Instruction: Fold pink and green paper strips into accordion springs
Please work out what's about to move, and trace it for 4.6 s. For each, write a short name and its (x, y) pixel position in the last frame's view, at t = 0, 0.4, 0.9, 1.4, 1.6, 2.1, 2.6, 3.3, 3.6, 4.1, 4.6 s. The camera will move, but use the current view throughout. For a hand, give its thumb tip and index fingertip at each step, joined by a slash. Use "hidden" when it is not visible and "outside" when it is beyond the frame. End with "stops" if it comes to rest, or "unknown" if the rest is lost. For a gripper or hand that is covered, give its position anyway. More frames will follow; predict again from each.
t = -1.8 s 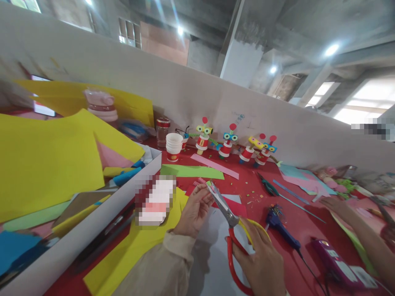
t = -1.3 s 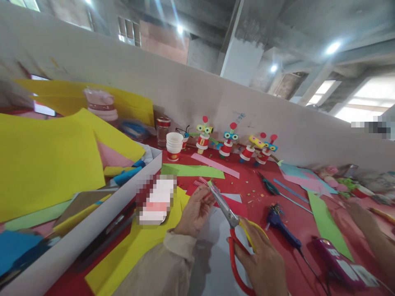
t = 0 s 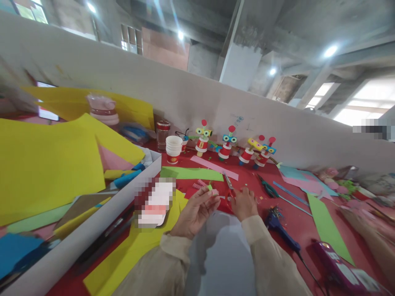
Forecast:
blue hot glue gun: (278, 224) (278, 224) (278, 224) (278, 224) (278, 224) (278, 224) (278, 224) (275, 223) (275, 223) (272, 193) (252, 202)
folded pink and green paper spring: (210, 188) (215, 193) (214, 193) (211, 193) (213, 194) (212, 196) (212, 194) (201, 186) (224, 202) (206, 186) (210, 187)
left hand: (213, 194)/(209, 189) (216, 198)/(211, 191) (217, 198)/(210, 193) (216, 198)/(212, 192) (216, 198)/(214, 194) (217, 200)/(217, 200) (218, 198)/(216, 199) (201, 184)/(201, 184) (227, 206)/(224, 202) (210, 189)/(208, 188) (211, 188)/(210, 187)
right hand: (230, 196)/(231, 190) (216, 199)/(214, 194) (217, 197)/(212, 194) (215, 201)/(213, 193) (217, 202)/(214, 198) (216, 202)/(214, 199) (217, 201)/(213, 195) (281, 230)/(277, 218) (281, 235)/(278, 220) (264, 200)/(260, 206) (246, 208)/(238, 210)

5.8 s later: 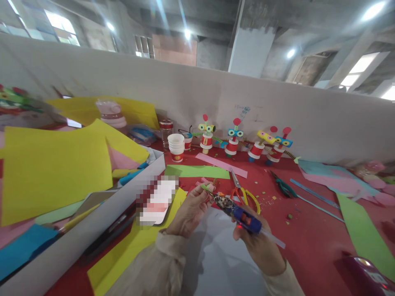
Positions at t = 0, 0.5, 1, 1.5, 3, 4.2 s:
blue hot glue gun: (241, 215) (239, 217) (239, 216) (275, 204) (227, 231) (287, 230)
left hand: (208, 191)/(208, 184) (208, 191)/(207, 184) (208, 191)/(209, 185) (203, 192)/(207, 186) (199, 194)/(205, 185) (203, 187)/(204, 182)
right hand: (235, 225)/(233, 224) (233, 228)/(232, 218) (232, 227)/(232, 217) (267, 209)/(263, 217) (220, 246)/(226, 240) (252, 221)/(256, 204)

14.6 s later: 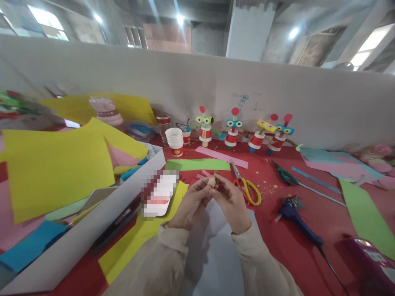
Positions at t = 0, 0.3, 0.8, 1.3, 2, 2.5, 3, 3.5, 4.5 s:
blue hot glue gun: (294, 215) (294, 215) (294, 215) (294, 215) (291, 213) (264, 224) (247, 217) (240, 224) (254, 220)
right hand: (211, 191)/(213, 175) (217, 188)/(215, 176) (217, 187)/(215, 178) (257, 203)/(255, 192) (294, 221)/(296, 211) (254, 237)/(249, 228) (238, 231)/(237, 223) (230, 239)/(233, 224) (244, 234)/(246, 217)

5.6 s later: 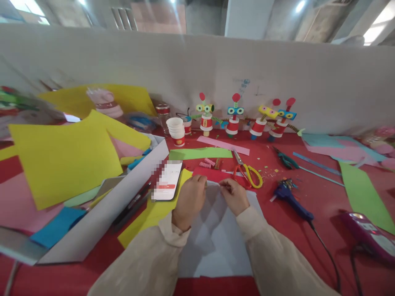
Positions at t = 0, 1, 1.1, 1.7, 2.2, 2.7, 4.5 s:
left hand: (206, 186)/(211, 185) (200, 193)/(208, 193) (198, 193)/(207, 191) (198, 191)/(208, 195) (201, 191)/(207, 196) unknown
right hand: (222, 186)/(218, 185) (214, 194)/(207, 189) (212, 193)/(206, 190) (213, 193)/(208, 195) stops

